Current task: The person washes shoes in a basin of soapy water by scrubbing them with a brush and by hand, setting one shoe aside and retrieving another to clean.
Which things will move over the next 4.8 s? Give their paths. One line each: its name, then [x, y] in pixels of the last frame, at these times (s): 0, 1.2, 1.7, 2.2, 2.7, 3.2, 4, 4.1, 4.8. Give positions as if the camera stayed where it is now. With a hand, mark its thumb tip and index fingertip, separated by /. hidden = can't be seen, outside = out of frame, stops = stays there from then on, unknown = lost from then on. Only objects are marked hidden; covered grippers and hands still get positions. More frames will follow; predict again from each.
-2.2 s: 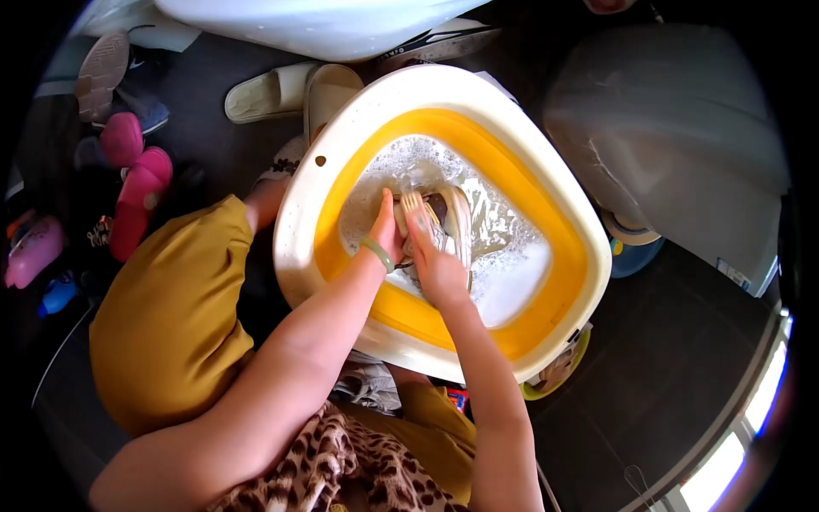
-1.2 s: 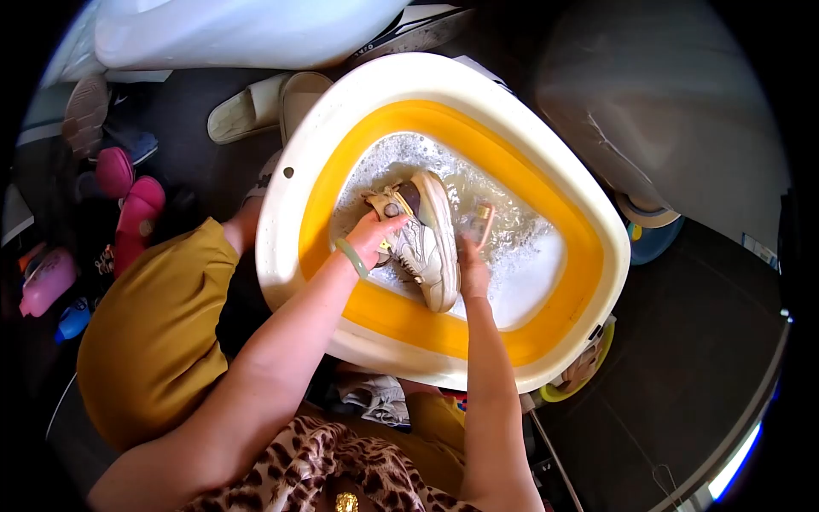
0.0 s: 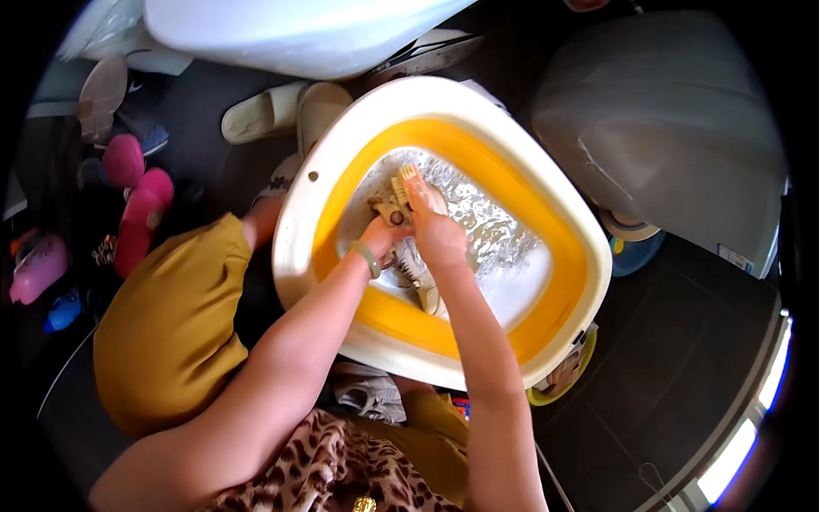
pink scrubbing brush: [407, 189] [438, 197] [436, 203] [435, 185] [486, 228] [460, 231] [435, 265] [428, 245] [410, 196]
left hand: [403, 207]/[403, 191] [402, 209]/[400, 195] [401, 210]/[399, 194] [397, 209]/[397, 194] [400, 209]/[399, 191] [399, 211]/[397, 198] [401, 194]/[401, 197] [399, 191]/[401, 196] [386, 185]/[394, 196]
right hand: [409, 198]/[407, 172] [425, 205]/[424, 180] [427, 209]/[424, 183] [424, 185]/[425, 160] [463, 225]/[488, 206] [434, 239]/[439, 220] [430, 271]/[431, 246] [422, 251]/[423, 226] [402, 198]/[406, 174]

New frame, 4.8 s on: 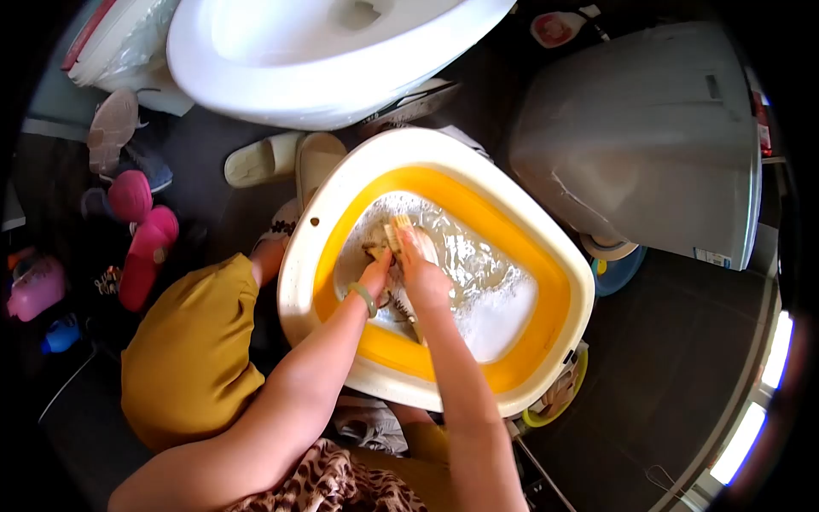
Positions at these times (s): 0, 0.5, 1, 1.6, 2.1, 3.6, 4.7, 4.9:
pink scrubbing brush: [401, 236] [399, 245] [418, 280] [388, 261] [387, 263] [410, 247] [478, 265] [447, 289]
left hand: [378, 226]/[385, 237] [365, 223]/[384, 231] [362, 225]/[379, 236] [349, 220]/[383, 228] [346, 217]/[381, 228] [388, 240]/[394, 242] [370, 241]/[377, 239] [381, 247]/[377, 243]
right hand: [393, 238]/[395, 216] [389, 251]/[389, 227] [411, 292]/[410, 268] [385, 274]/[380, 250] [387, 276]/[380, 252] [403, 265]/[405, 241] [471, 263]/[480, 240] [447, 292]/[452, 270]

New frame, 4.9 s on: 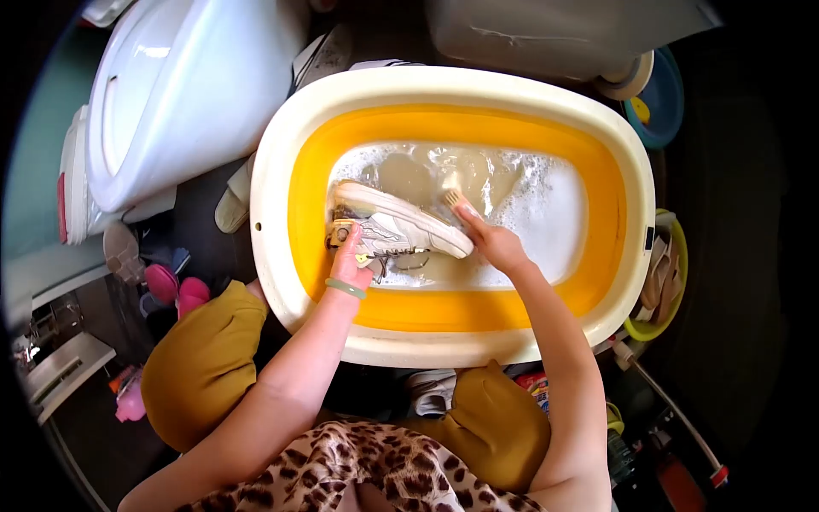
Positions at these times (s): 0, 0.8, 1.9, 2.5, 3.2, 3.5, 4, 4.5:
white sneaker with dark laces: [394, 228] [385, 225] [380, 221] [381, 222] [379, 220] [388, 224] [395, 225] [422, 207]
pink scrubbing brush: [462, 209] [456, 225] [402, 203] [430, 229] [384, 196] [470, 234] [491, 201] [416, 206]
left hand: [346, 202]/[354, 199] [344, 205]/[352, 203] [347, 203]/[352, 199] [349, 206]/[353, 204] [349, 205]/[356, 200] [349, 204]/[356, 201] [348, 202]/[355, 196] [378, 186]/[396, 181]
right hand: [464, 211]/[455, 185] [450, 232]/[433, 209] [399, 216]/[390, 188] [419, 233]/[412, 204] [380, 209]/[370, 183] [467, 239]/[461, 212] [486, 203]/[487, 179] [422, 225]/[408, 195]

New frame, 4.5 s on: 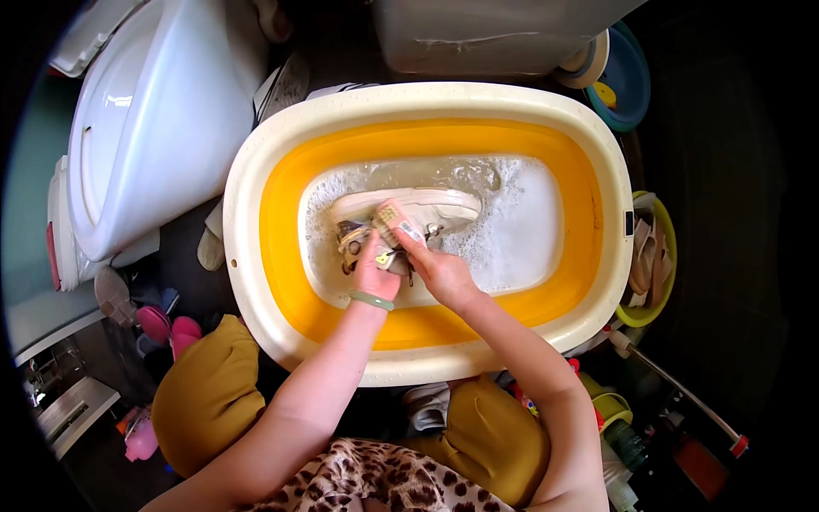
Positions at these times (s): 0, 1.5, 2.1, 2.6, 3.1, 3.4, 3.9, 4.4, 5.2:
white sneaker with dark laces: [403, 224] [383, 214] [382, 218] [380, 207] [398, 206] [403, 198] [412, 204] [412, 202] [380, 203]
pink scrubbing brush: [397, 224] [464, 178] [427, 198] [437, 225] [491, 204] [368, 211] [361, 205] [371, 219] [466, 184]
left hand: [357, 209]/[375, 201] [329, 211]/[355, 199] [338, 212]/[363, 202] [374, 188]/[373, 183] [353, 196]/[371, 189] [338, 190]/[373, 180] [323, 187]/[365, 173] [324, 187]/[360, 175] [320, 193]/[350, 182]
right hand: [405, 242]/[388, 214] [455, 184]/[451, 157] [433, 211]/[420, 184] [442, 236]/[426, 207] [486, 211]/[488, 186] [370, 225]/[359, 198] [369, 216]/[355, 190] [377, 234]/[361, 207] [453, 191]/[458, 161]

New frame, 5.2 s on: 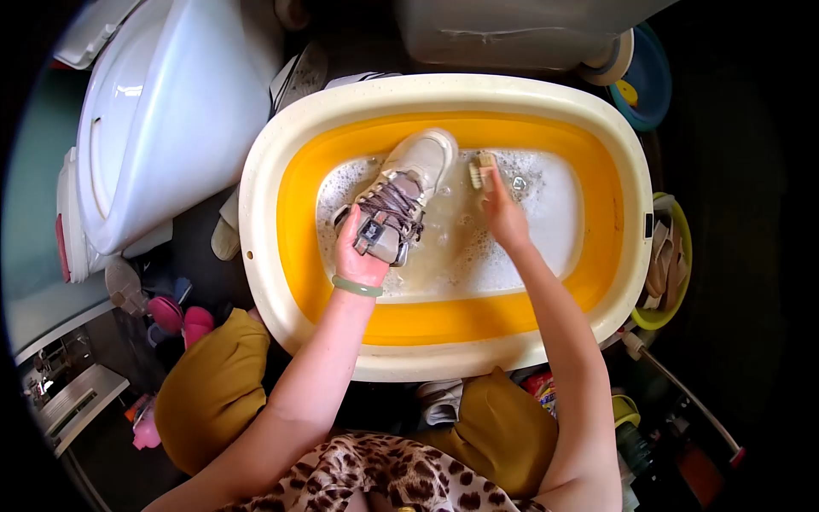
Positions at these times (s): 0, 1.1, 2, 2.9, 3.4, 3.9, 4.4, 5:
white sneaker with dark laces: [399, 196] [417, 203] [421, 203] [428, 201] [421, 199] [405, 208] [392, 210] [396, 210]
pink scrubbing brush: [486, 178] [372, 213] [429, 192] [433, 203] [420, 239] [499, 184] [453, 216] [473, 206]
left hand: [339, 184]/[369, 173] [338, 185]/[379, 180] [354, 170]/[395, 165] [370, 166]/[404, 164] [364, 166]/[400, 170] [336, 189]/[378, 179] [328, 190]/[364, 181] [345, 192]/[371, 186]
right hand: [473, 184]/[479, 154] [381, 225]/[370, 196] [438, 201]/[430, 177] [432, 217]/[427, 192] [423, 242]/[423, 214] [489, 191]/[495, 163] [469, 225]/[459, 194] [466, 206]/[473, 177]

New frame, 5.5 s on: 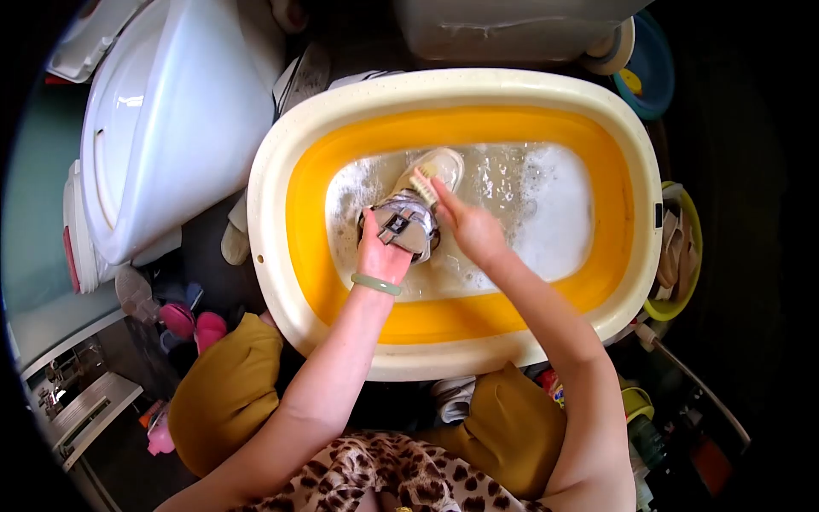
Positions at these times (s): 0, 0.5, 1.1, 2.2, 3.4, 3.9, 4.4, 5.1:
pink scrubbing brush: [429, 188] [421, 228] [502, 209] [450, 198] [447, 251] stops
left hand: [353, 188]/[388, 179] [348, 181]/[390, 171] [365, 177]/[390, 173] [356, 171]/[406, 163] [357, 175]/[398, 167] [372, 179]/[399, 173] stops
right hand: [429, 190]/[428, 159] [421, 235]/[417, 205] [508, 216]/[502, 188] [456, 215]/[453, 188] [498, 165]/[487, 167] [521, 174]/[512, 173] [508, 169]/[500, 169] [499, 174]/[488, 173]

